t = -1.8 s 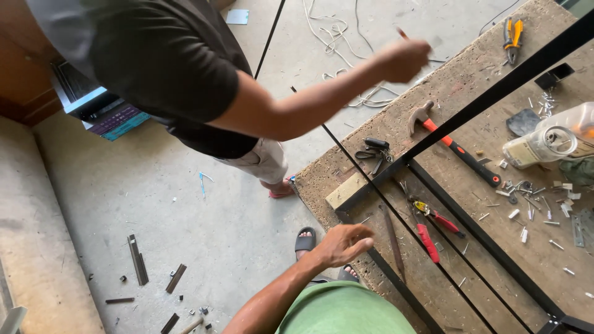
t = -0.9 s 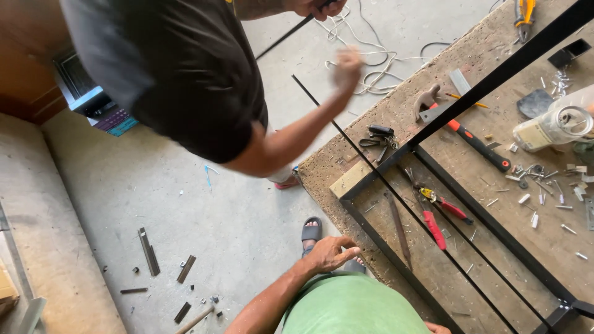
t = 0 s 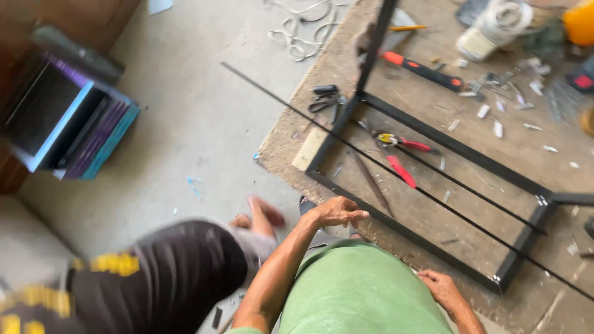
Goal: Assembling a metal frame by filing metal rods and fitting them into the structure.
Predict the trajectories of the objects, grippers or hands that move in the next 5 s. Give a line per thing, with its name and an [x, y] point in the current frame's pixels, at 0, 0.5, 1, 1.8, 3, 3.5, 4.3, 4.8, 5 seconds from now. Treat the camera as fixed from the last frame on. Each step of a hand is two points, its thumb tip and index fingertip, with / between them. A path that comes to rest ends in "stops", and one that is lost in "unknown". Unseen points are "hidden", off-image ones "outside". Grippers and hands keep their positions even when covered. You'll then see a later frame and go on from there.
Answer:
short black metal rod: [464, 186] [464, 186] [464, 186] [464, 186] [574, 182] [555, 278] [315, 227] [281, 223] [275, 228]
left hand: [368, 215]/[357, 223] [416, 251]/[400, 251] [357, 201]/[356, 200] [344, 162]/[347, 161] [481, 158]/[476, 156] [438, 202]/[443, 191] [291, 155]/[295, 157] [266, 161]/[270, 163] [263, 166]/[268, 169]
right hand: [421, 277]/[416, 280] [406, 305]/[406, 318] [346, 272]/[338, 274] [312, 255]/[308, 257] [240, 220]/[240, 217] [233, 208]/[232, 206] [225, 206]/[224, 202] [222, 214]/[222, 212] [224, 218]/[224, 214]

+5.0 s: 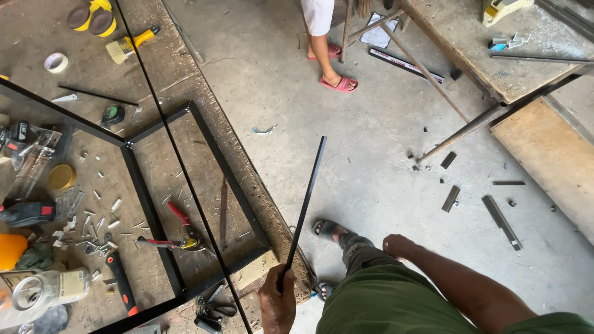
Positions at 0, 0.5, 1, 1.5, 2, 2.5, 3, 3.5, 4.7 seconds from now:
short black metal rod: [305, 206] [306, 209] [305, 210] [304, 211] [304, 212] [305, 212] [304, 215] [340, 195] [411, 46]
left hand: [289, 272]/[290, 267] [290, 274]/[291, 270] [292, 275]/[293, 271] [293, 277]/[292, 272] [292, 277]/[293, 273] [293, 278]/[293, 274] [293, 280]/[293, 275] [322, 256]/[326, 255] [292, 236]/[274, 233]
right hand: [386, 249]/[386, 253] [385, 248]/[384, 252] [385, 248]/[385, 253] [385, 247]/[386, 253] [383, 247]/[384, 252] [384, 248]/[384, 252] [384, 246]/[384, 251] [344, 236]/[331, 231] [380, 84]/[378, 92]

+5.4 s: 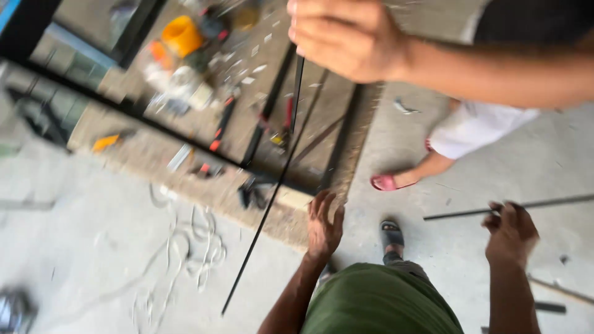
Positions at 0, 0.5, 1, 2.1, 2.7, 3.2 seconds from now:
short black metal rod: [520, 206] [479, 225] [431, 257] [422, 250] [409, 252] [425, 241]
left hand: [340, 206]/[333, 194] [263, 211]/[258, 205] [192, 174]/[176, 165] [91, 84]/[90, 93] [74, 93]/[66, 83] [91, 132]/[57, 113]
right hand: [508, 203]/[502, 203] [481, 222]/[476, 222] [176, 136]/[168, 134] [164, 151]/[164, 142] [208, 41]/[191, 48] [332, 113]/[302, 102]

